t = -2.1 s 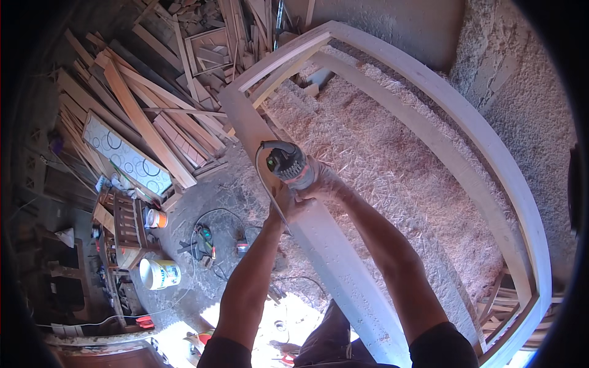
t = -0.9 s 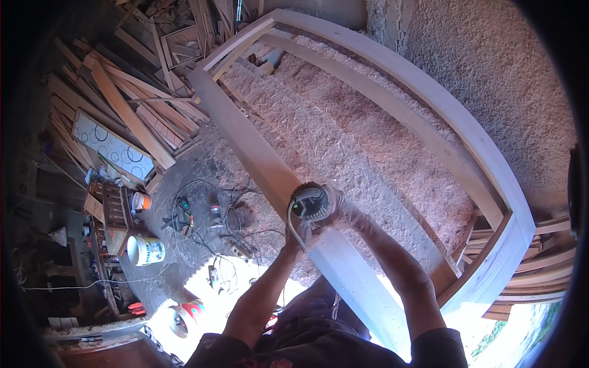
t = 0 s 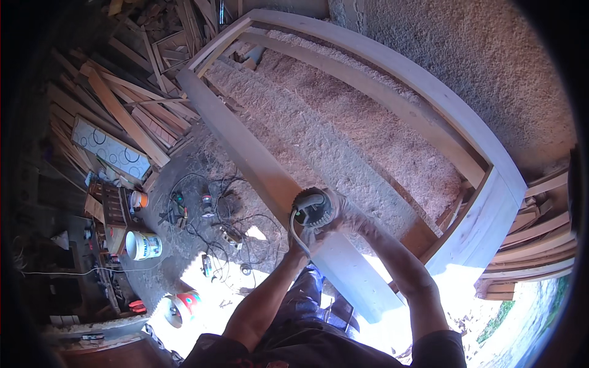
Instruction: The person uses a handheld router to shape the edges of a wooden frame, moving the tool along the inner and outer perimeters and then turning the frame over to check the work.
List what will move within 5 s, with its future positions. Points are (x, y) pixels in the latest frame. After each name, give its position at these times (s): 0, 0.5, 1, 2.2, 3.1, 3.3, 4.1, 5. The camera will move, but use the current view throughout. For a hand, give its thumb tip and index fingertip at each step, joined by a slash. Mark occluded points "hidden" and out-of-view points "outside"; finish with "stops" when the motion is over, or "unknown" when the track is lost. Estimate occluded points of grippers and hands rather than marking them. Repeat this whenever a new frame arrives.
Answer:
handheld corded router: (315, 209) (358, 247) (366, 257) (326, 205) (286, 164) (266, 147) (337, 223) (385, 270)
left hand: (323, 230)/(317, 213) (356, 266)/(342, 237) (360, 268)/(344, 245) (331, 229)/(308, 201) (287, 183)/(284, 167) (272, 168)/(269, 154) (330, 239)/(335, 219) (380, 279)/(365, 259)
right hand: (314, 230)/(305, 200) (349, 272)/(346, 239) (357, 278)/(351, 253) (334, 243)/(327, 216) (280, 184)/(277, 160) (267, 172)/(264, 149) (333, 249)/(329, 217) (379, 293)/(377, 273)

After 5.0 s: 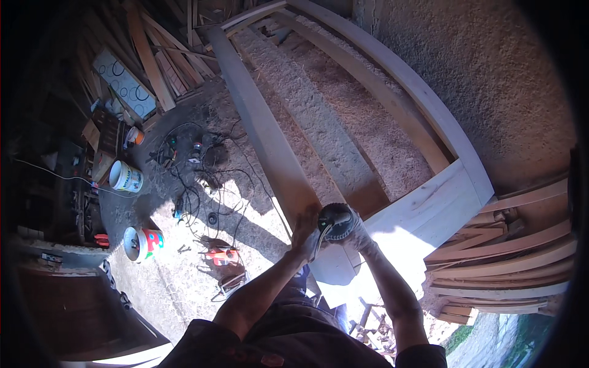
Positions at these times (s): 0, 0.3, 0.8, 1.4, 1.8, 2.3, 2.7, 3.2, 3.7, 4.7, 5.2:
handheld corded router: (337, 223) (342, 230) (347, 229) (343, 227) (334, 210) (318, 185) (296, 143) (320, 178) (294, 146) (260, 80) (256, 118)
left hand: (331, 236)/(322, 213) (337, 243)/(327, 221) (346, 251)/(334, 231) (325, 232)/(322, 218) (308, 198)/(317, 200) (294, 177)/(308, 178) (289, 163)/(282, 150) (313, 196)/(308, 175) (287, 161)/(289, 151) (250, 85)/(244, 72) (236, 125)/(231, 116)
right hand: (325, 237)/(327, 214) (330, 246)/(331, 220) (337, 251)/(327, 229) (330, 237)/(327, 223) (321, 222)/(321, 202) (308, 201)/(308, 177) (282, 167)/(282, 145) (306, 194)/(304, 174) (285, 162)/(282, 142) (270, 113)/(277, 96) (272, 142)/(276, 124)

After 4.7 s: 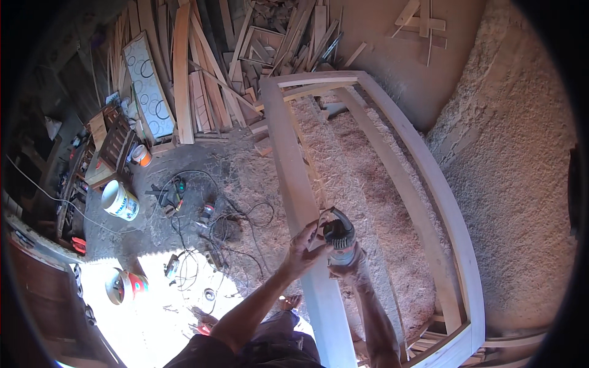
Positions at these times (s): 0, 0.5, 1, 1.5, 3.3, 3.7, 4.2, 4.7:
handheld corded router: (340, 239) (322, 286) (262, 293) (241, 267) (222, 298) (222, 298) hidden hidden
left hand: (328, 245)/(325, 222) (297, 287)/(291, 269) (180, 227)/(182, 230) (186, 283)/(171, 275) (235, 320)/(234, 320) (232, 290)/(231, 292) (278, 220)/(285, 229) (274, 181)/(281, 191)
right hand: (331, 266)/(343, 246) (330, 312)/(338, 291) (283, 314)/(285, 293) (240, 283)/(242, 281) (232, 286)/(237, 270) (305, 288)/(326, 272) (306, 265)/(322, 251) (312, 265)/(326, 258)

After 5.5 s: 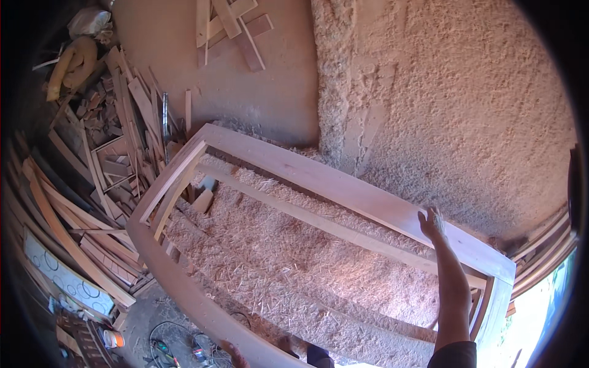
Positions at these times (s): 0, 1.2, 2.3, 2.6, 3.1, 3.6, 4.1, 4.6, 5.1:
large rectangular wooden frame: (318, 253) (309, 252) outside outside outside outside outside outside outside
left hand: (225, 339)/(232, 334) (220, 351)/(238, 343) (178, 341)/(198, 327) (167, 332)/(187, 315) (143, 320)/(157, 299) (151, 335)/(163, 312) (202, 332)/(217, 317) (182, 344)/(188, 327) (80, 308)/(84, 287)
right hand: (418, 215)/(425, 210) (464, 188)/(466, 207) unknown

